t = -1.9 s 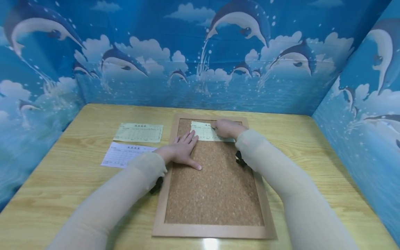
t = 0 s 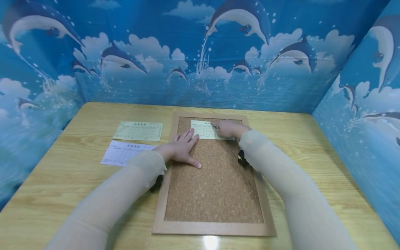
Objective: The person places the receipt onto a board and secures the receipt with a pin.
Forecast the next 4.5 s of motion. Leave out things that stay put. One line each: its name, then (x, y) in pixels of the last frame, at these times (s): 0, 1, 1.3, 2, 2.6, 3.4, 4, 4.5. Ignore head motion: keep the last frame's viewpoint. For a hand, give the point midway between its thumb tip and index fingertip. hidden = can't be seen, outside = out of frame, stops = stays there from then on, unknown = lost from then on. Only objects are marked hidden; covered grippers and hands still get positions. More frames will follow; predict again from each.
left hand: (200, 149) (195, 150) (192, 149) (176, 153) (148, 155) (119, 154) (105, 152) (96, 150)
right hand: (211, 126) (212, 130) (213, 136) (206, 145) (198, 152) (183, 154) (167, 157) (159, 158)

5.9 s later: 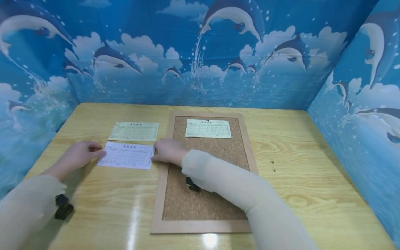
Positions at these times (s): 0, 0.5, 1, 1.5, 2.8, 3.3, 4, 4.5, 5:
white paper receipt: (126, 156) (126, 158) (124, 158) (124, 156) (126, 156) (127, 157) (131, 157) (136, 157) (141, 155)
left hand: (102, 151) (103, 153) (98, 152) (96, 151) (99, 155) (101, 154) (105, 153) (110, 152) (114, 150)
right hand: (154, 158) (154, 158) (153, 157) (150, 155) (152, 152) (155, 152) (159, 153) (164, 152) (168, 151)

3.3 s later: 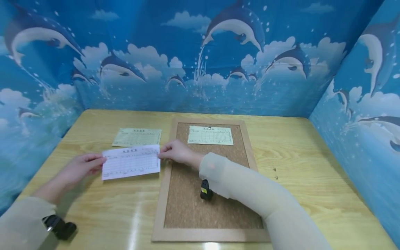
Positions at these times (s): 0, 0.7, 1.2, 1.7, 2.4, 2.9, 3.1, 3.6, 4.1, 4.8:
white paper receipt: (131, 162) (135, 162) (140, 161) (144, 160) (152, 157) (157, 156) (158, 156) (165, 157) (171, 156) (178, 155)
left hand: (105, 159) (109, 158) (114, 157) (118, 155) (126, 152) (131, 150) (133, 150) (139, 151) (145, 150) (153, 151)
right hand: (157, 158) (162, 158) (166, 157) (170, 157) (178, 155) (183, 154) (184, 153) (190, 154) (195, 154) (202, 153)

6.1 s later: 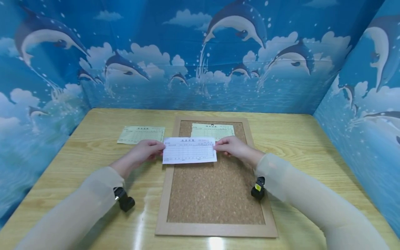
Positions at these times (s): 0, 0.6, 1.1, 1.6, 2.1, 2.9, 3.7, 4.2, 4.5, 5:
white paper receipt: (189, 151) (194, 151) (198, 150) (202, 149) (205, 149) (207, 150) (210, 154) (211, 154) stops
left hand: (165, 147) (169, 148) (173, 147) (178, 146) (181, 146) (183, 148) (186, 151) stops
right hand: (213, 148) (217, 149) (221, 149) (225, 147) (227, 148) (230, 149) (232, 153) (234, 153) (235, 153) (237, 151)

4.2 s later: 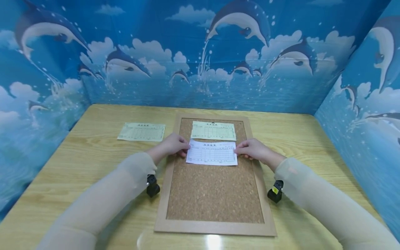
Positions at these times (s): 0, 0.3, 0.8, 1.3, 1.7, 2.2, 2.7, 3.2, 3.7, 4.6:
left hand: (190, 148) (190, 149) (189, 148) (198, 156) (199, 156) (200, 161) (199, 162) unknown

